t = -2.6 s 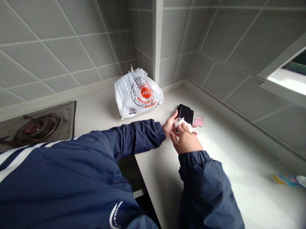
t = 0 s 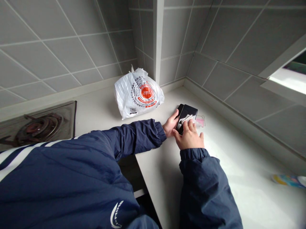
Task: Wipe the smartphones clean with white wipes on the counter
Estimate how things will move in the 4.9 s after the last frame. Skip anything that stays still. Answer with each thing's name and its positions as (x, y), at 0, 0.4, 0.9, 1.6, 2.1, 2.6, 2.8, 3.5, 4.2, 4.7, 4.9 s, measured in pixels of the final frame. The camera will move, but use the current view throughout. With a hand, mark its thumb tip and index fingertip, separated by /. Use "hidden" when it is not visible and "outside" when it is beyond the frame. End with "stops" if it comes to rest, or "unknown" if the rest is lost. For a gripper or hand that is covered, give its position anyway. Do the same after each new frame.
black smartphone: (187, 118) (188, 117) (187, 122) (187, 128) (186, 128) (186, 124) (186, 125) (187, 125) (193, 122) (199, 123) (197, 121)
white wipe: (188, 120) (190, 118) (191, 114) (202, 114) (196, 114) (188, 119) (190, 119) (204, 132) hidden hidden hidden
right hand: (174, 129)/(183, 120) (175, 127)/(187, 119) (178, 123)/(188, 117) (187, 120)/(197, 111) (185, 122)/(190, 113) (184, 124)/(182, 121) (187, 124)/(186, 122) (206, 129)/(207, 127) (195, 124)/(196, 131) (204, 125)/(201, 130) (203, 125)/(203, 126)

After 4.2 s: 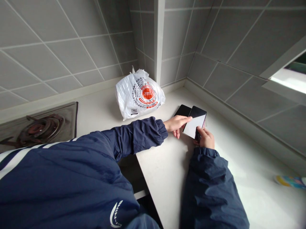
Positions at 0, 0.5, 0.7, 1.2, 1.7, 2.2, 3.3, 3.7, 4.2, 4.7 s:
pink-backed smartphone: (182, 112) (183, 113) (182, 114) (182, 115) (180, 111) (172, 119) (177, 117) (176, 121) (173, 125) (174, 124)
white wipe: hidden hidden hidden hidden (210, 131) (194, 126) (176, 116) (186, 113) (182, 113) (185, 116)
left hand: (193, 118)/(192, 125) (186, 119)/(181, 105) (186, 122)/(179, 104) (184, 121)/(177, 106) (178, 111)/(177, 111) (171, 120)/(181, 125) (168, 110)/(182, 121) (173, 117)/(184, 118) (171, 115)/(182, 119) (170, 114)/(182, 118)
right hand: (196, 125)/(197, 131) (205, 126)/(202, 130) (204, 125)/(204, 127) (201, 126)/(205, 125) (207, 128)/(211, 123) (198, 126)/(201, 119) (165, 130)/(168, 119) (172, 126)/(180, 113) (172, 126)/(177, 114) (176, 126)/(182, 115)

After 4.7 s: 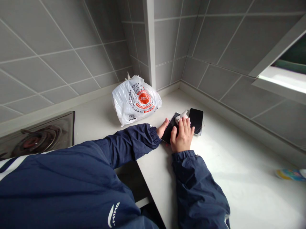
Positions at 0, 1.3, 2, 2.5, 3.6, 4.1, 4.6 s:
pink-backed smartphone: (172, 127) (168, 121) hidden hidden hidden (172, 121) (175, 129)
white wipe: (182, 118) (164, 124) (167, 123) (172, 124) (178, 120) (173, 122) (192, 120)
left hand: (168, 117)/(180, 120) (159, 113)/(176, 123) unknown
right hand: (174, 128)/(179, 118) (159, 137)/(158, 130) (161, 135)/(161, 127) (167, 132)/(166, 127) (168, 132)/(171, 122) (166, 133)/(167, 123) (176, 130)/(188, 120)

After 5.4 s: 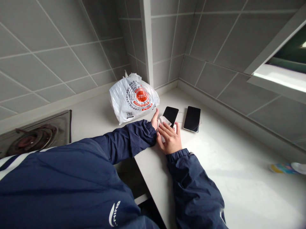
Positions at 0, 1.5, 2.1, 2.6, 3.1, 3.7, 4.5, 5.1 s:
pink-backed smartphone: (169, 119) (168, 118) (168, 118) (175, 117) (173, 117) (169, 117) (167, 119) (165, 119)
white wipe: (164, 122) (174, 120) (172, 122) (180, 126) (183, 129) (168, 135) (169, 121) (165, 125)
left hand: (158, 109)/(174, 120) (158, 109)/(174, 113) (157, 108)/(175, 113) (165, 113)/(170, 116) (161, 110)/(173, 111) (158, 108)/(173, 107) (162, 112)/(175, 114) (160, 112)/(173, 115)
right hand: (158, 133)/(157, 129) (167, 129)/(168, 121) (165, 129)/(166, 123) (177, 125)/(179, 121) (181, 123)/(181, 125) (174, 124)/(175, 134) (163, 130)/(164, 122) (159, 132)/(158, 126)

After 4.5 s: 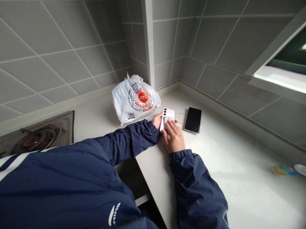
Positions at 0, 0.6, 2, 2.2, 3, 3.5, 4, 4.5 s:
pink-backed smartphone: (167, 120) (166, 120) (169, 127) (172, 122) (166, 119) (170, 122) (167, 121) (172, 121)
white wipe: (169, 122) (166, 125) (177, 115) (167, 122) (169, 125) (170, 121) (168, 125) (167, 121)
left hand: (163, 113)/(175, 115) (161, 113)/(173, 116) (167, 117)/(179, 117) (163, 112)/(178, 122) (157, 110)/(174, 116) (162, 111)/(181, 120) (161, 111)/(180, 122) (163, 112)/(179, 122)
right hand: (164, 131)/(165, 123) (160, 133)/(159, 127) (164, 130)/(172, 116) (161, 131)/(162, 121) (161, 132)/(161, 126) (162, 131)/(164, 121) (161, 132)/(161, 126) (159, 132)/(161, 121)

